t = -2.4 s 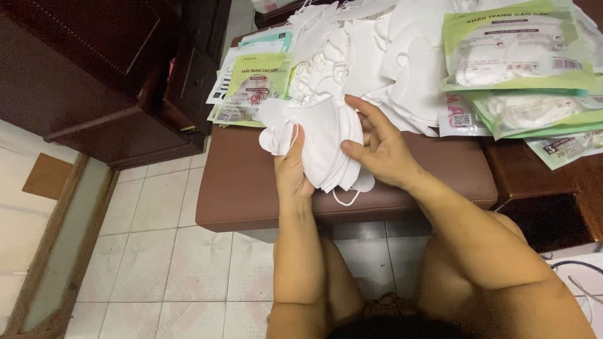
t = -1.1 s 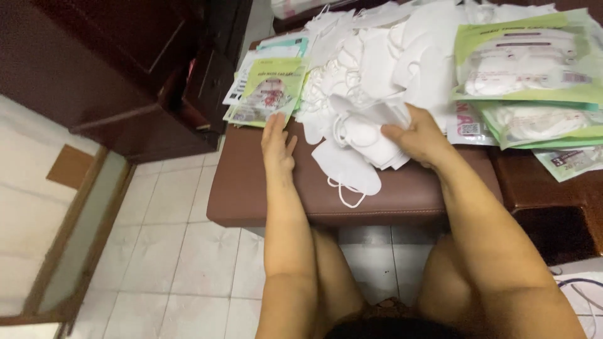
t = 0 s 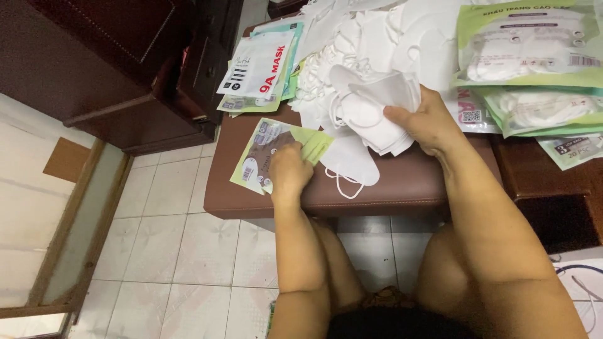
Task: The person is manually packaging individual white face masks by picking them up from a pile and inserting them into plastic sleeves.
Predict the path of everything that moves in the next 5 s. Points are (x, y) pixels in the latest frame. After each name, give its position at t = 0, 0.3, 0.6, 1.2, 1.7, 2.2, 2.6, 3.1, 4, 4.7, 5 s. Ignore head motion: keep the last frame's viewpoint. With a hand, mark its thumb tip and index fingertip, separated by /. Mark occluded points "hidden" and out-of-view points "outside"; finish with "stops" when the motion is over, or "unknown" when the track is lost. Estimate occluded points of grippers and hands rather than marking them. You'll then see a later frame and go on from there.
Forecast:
stack of white face masks: (374, 111) (351, 128) (333, 134) (335, 149) (358, 143) (362, 149) (363, 148) (345, 159) (353, 148) (344, 162) (334, 162)
green and clear plastic pouch: (279, 155) (288, 163) (329, 197) (334, 192) (309, 151) (308, 149) (301, 149) (311, 142) (294, 153) (298, 159) (287, 173)
left hand: (305, 163)/(301, 150) (318, 145)/(315, 136) (316, 144)/(312, 138) (311, 140)/(303, 134) (311, 144)/(305, 133) (318, 148)/(315, 139) (316, 147)/(312, 137) (327, 153)/(315, 141) (341, 149)/(342, 137) (328, 149)/(323, 127) (310, 147)/(300, 126)
right hand: (385, 112)/(390, 95) (369, 127)/(367, 102) (352, 142)/(349, 118) (354, 150)/(347, 129) (371, 141)/(370, 124) (368, 144)/(365, 135) (368, 142)/(365, 133) (357, 150)/(354, 142) (346, 150)/(350, 130) (342, 162)/(341, 140) (343, 164)/(336, 156)

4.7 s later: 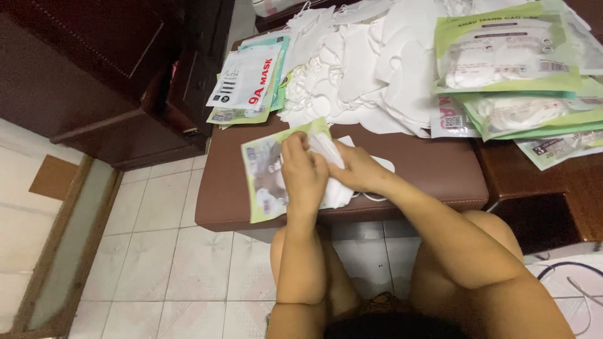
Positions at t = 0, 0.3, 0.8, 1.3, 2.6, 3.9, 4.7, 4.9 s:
stack of white face masks: (330, 169) (320, 170) (315, 169) (290, 140) (281, 110) (387, 89) (496, 48) (496, 48)
green and clear plastic pouch: (281, 169) (270, 184) (270, 175) (300, 139) (289, 107) (377, 72) (495, 43) (495, 43)
left hand: (313, 158)/(307, 137) (296, 156)/(285, 136) (294, 156)/(287, 138) (345, 160)/(349, 161) (336, 145)/(314, 133) (263, 138)/(265, 128) (297, 137)/(283, 123) (351, 175)/(352, 169)
right hand: (328, 170)/(326, 149) (329, 172)/(323, 164) (324, 171)/(323, 169) (326, 161)/(323, 158) (327, 141)/(322, 135) (393, 80)/(419, 68) (382, 92)/(394, 41) (346, 162)/(318, 120)

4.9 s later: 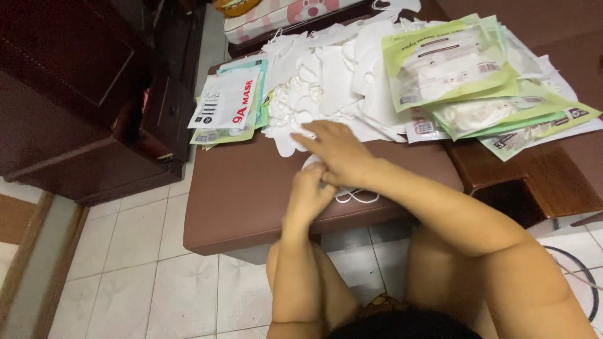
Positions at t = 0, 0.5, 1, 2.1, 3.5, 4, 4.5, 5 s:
white face mask: (325, 174) (325, 174) (336, 172) (269, 93) (269, 97) (252, 96) (253, 83) hidden
white face mask: hidden hidden hidden hidden (330, 136) (321, 112) (327, 113) (299, 124)
left hand: (333, 186)/(332, 181) (322, 155)/(315, 165) (298, 153)/(292, 160) (271, 106)/(270, 102) (266, 119)/(264, 106) (262, 121)/(261, 105) (280, 114)/(275, 103) (283, 118)/(282, 109)
right hand: (327, 175)/(297, 136) (301, 163)/(290, 144) (336, 163)/(335, 150) (324, 100)/(333, 88) (330, 129)/(335, 102) (344, 98)/(344, 99) (340, 95)/(344, 82) (324, 98)/(331, 81)

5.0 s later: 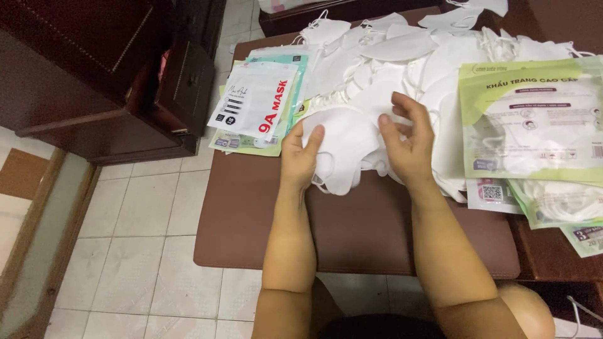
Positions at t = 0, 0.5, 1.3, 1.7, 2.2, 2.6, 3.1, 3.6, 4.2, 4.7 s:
white face mask: (341, 139) (300, 132) (308, 137) (305, 137) hidden hidden hidden hidden hidden hidden
white face mask: hidden (368, 139) (362, 163) (360, 151) (323, 141) (305, 136) (303, 132) (306, 133) hidden hidden
white face mask: hidden hidden (367, 115) (367, 115) (367, 115) (367, 115) (370, 128) (351, 148) (327, 151) (297, 139)
left hand: (321, 129)/(322, 117) (275, 125)/(275, 115) (290, 130)/(297, 118) (289, 132)/(297, 120) (299, 129)/(302, 125) (279, 129)/(287, 117) (276, 127)/(285, 113) (309, 125)/(314, 116) (323, 130)/(308, 102) (276, 124)/(270, 114)
right hand: (382, 117)/(395, 94) (390, 117)/(392, 106) (375, 152)/(377, 133) (378, 133)/(378, 130) (377, 121)/(376, 122) (375, 129)/(391, 91) (382, 124)/(391, 119) (370, 137)/(374, 132) (359, 142)/(364, 133) (383, 128)/(393, 102)

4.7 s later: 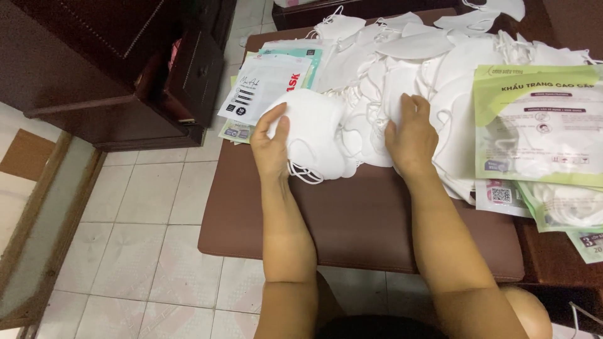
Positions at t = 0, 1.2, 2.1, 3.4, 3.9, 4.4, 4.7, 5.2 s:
white face mask: (309, 132) (300, 128) (306, 119) hidden hidden hidden hidden hidden
white face mask: hidden (358, 156) (352, 153) (307, 133) hidden hidden hidden hidden
white face mask: hidden hidden hidden (370, 131) (347, 149) (304, 132) (301, 131) hidden
white face mask: hidden hidden hidden hidden hidden (356, 151) (363, 134) (337, 154)
left hand: (285, 117)/(280, 107) (278, 122)/(286, 117) (302, 123)/(315, 116) (279, 122)/(284, 112) (329, 130)/(326, 119) (273, 120)/(270, 110) (275, 120)/(274, 110) (324, 133)/(319, 121)
right hand: (393, 125)/(405, 99) (376, 139)/(385, 122) (384, 123)/(383, 122) (410, 110)/(407, 106) (379, 121)/(377, 117) (377, 142)/(379, 132) (396, 118)/(395, 116) (369, 125)/(370, 124)

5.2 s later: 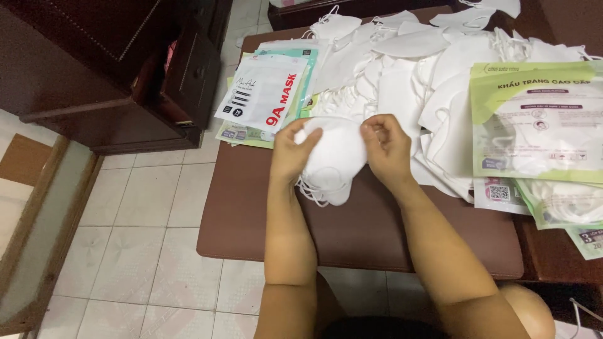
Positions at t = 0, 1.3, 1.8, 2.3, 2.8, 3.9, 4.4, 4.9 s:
white face mask: hidden (333, 130) (340, 145) (305, 132) (303, 135) (318, 146) hidden hidden
white face mask: hidden hidden hidden hidden (379, 124) (370, 168) (341, 160) (291, 128)
left hand: (321, 133)/(316, 121) (310, 121)/(308, 118) (307, 118)/(307, 117) (279, 118)/(261, 101) (279, 119)/(262, 104) (306, 126)/(287, 96) (339, 140)/(324, 99) (264, 119)/(245, 104)
right hand: (365, 125)/(366, 124) (344, 146)/(344, 134) (371, 123)/(376, 119) (376, 129)/(386, 109) (357, 162)/(352, 160) (373, 142)/(374, 136) (360, 133)/(364, 132) (359, 142)/(389, 101)

